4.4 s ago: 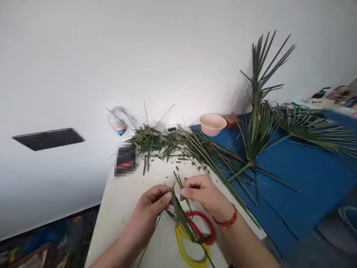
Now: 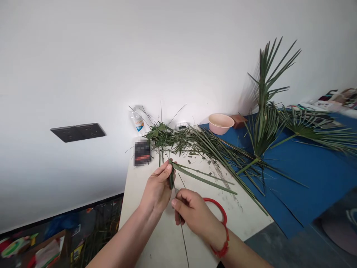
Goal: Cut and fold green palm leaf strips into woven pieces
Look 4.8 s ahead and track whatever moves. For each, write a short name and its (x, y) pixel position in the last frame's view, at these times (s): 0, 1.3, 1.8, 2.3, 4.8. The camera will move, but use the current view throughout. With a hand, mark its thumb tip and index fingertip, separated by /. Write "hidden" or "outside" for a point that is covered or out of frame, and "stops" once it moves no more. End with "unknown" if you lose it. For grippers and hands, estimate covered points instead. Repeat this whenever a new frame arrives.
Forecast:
woven palm leaf piece: (171, 171) (180, 181) (179, 180) (175, 174) (176, 175)
left hand: (171, 166)/(171, 161) (184, 181)/(181, 169) (183, 182)/(180, 170) (178, 176)/(172, 165) (177, 178)/(172, 167)
right hand: (173, 200)/(179, 210) (180, 237)/(182, 240) unknown

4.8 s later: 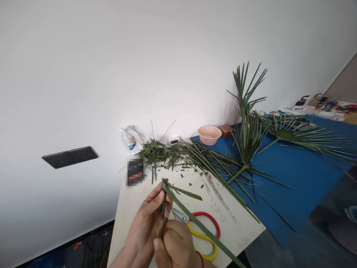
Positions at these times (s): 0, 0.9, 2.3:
scissors with red and yellow handles: (192, 225) (189, 225) (213, 222)
woven palm leaf piece: (165, 192) (159, 187) (177, 204)
left hand: (166, 195)/(162, 184) (157, 185)/(156, 177) (171, 211)/(175, 210)

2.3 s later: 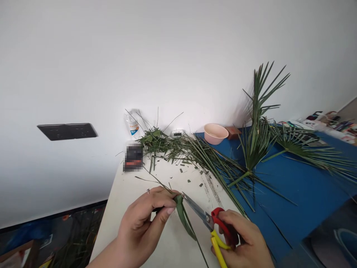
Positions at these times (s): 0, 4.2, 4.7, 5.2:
scissors with red and yellow handles: (213, 226) hidden (199, 226) (231, 220)
woven palm leaf piece: (178, 202) (169, 189) (168, 186) (133, 172)
left hand: (170, 208)/(176, 209) (173, 194)/(168, 193) (165, 186)/(161, 182) (132, 172)/(124, 170)

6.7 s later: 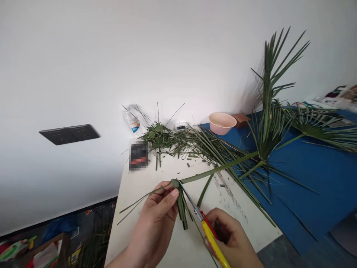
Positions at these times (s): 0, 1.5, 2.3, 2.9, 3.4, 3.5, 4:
scissors with red and yellow handles: (203, 220) (213, 213) (198, 236) (195, 231) (198, 232) stops
woven palm leaf piece: (178, 191) (157, 172) (171, 159) stops
cut green palm leaf strip: hidden (190, 173) (190, 173) (194, 167) (186, 180) (183, 179) (186, 185)
cut green palm leaf strip: (205, 189) (205, 189) (205, 189) (205, 189) (200, 192) (199, 192) (185, 194)
left hand: (177, 191)/(170, 184) (156, 171)/(151, 169) (173, 169)/(171, 168) (184, 177)/(187, 176) (187, 181)/(186, 181) (185, 180)/(183, 181) (186, 186)/(186, 186)
right hand: (201, 241)/(209, 234) (212, 224)/(221, 231) (215, 253)/(203, 234) (205, 238)/(203, 226) (206, 190)/(206, 193) (205, 190)/(204, 191) (191, 189)/(183, 189)

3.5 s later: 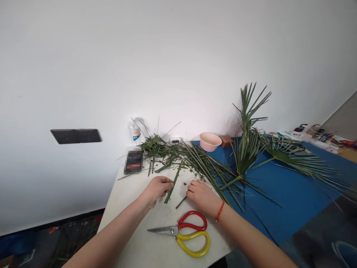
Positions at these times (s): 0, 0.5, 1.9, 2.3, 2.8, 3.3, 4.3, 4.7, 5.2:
cut green palm leaf strip: (173, 185) (175, 188) (178, 185) (182, 189) (183, 189) (185, 189) (186, 185) (186, 182) (185, 180)
cut green palm leaf strip: (185, 198) (173, 195) hidden hidden hidden hidden hidden hidden hidden
left hand: (174, 185)/(173, 186) (175, 188)/(175, 189) (179, 190)/(179, 189) (182, 195)/(184, 194) (183, 195)/(184, 195) (181, 193)/(185, 189) (183, 195)/(180, 199) (183, 190)/(180, 195) (183, 187)/(179, 193)
right hand: (190, 197)/(190, 198) (178, 192)/(172, 191) (185, 180)/(184, 177) (182, 179)/(186, 186) (183, 178)/(187, 186) (183, 177)/(188, 184) (183, 177)/(189, 183) (183, 177)/(189, 182) (185, 175)/(188, 180)

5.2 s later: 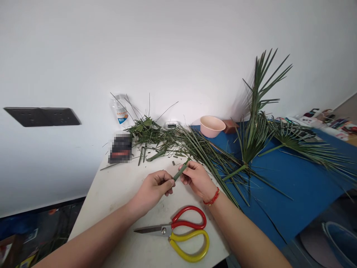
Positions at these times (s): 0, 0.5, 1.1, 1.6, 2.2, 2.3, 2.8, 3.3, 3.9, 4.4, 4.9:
scissors with red and yellow handles: (173, 231) (173, 231) (173, 231) (173, 231) (173, 231) (173, 231) (173, 231) (170, 229) (203, 207) stops
cut green palm leaf strip: (180, 172) (178, 171) (174, 172) (177, 172) (175, 171) (176, 172) (171, 171) (162, 175) (167, 187) (168, 187) (169, 188)
left hand: (177, 181)/(172, 187) (175, 180)/(170, 186) (171, 180)/(167, 186) (174, 180)/(165, 186) (174, 178)/(171, 185) (173, 179)/(171, 186) (171, 176)/(168, 181) (167, 172)/(165, 177) (173, 182)/(167, 186) (175, 186)/(167, 188) (176, 186)/(168, 188)
right hand: (180, 166)/(183, 172) (183, 164)/(178, 167) (176, 166)/(177, 174) (179, 166)/(182, 173) (172, 174)/(177, 181) (171, 175)/(176, 180) (176, 180)/(180, 178) (191, 240)/(181, 222) (203, 222)/(209, 219) (199, 218)/(208, 220) (199, 218)/(209, 220)

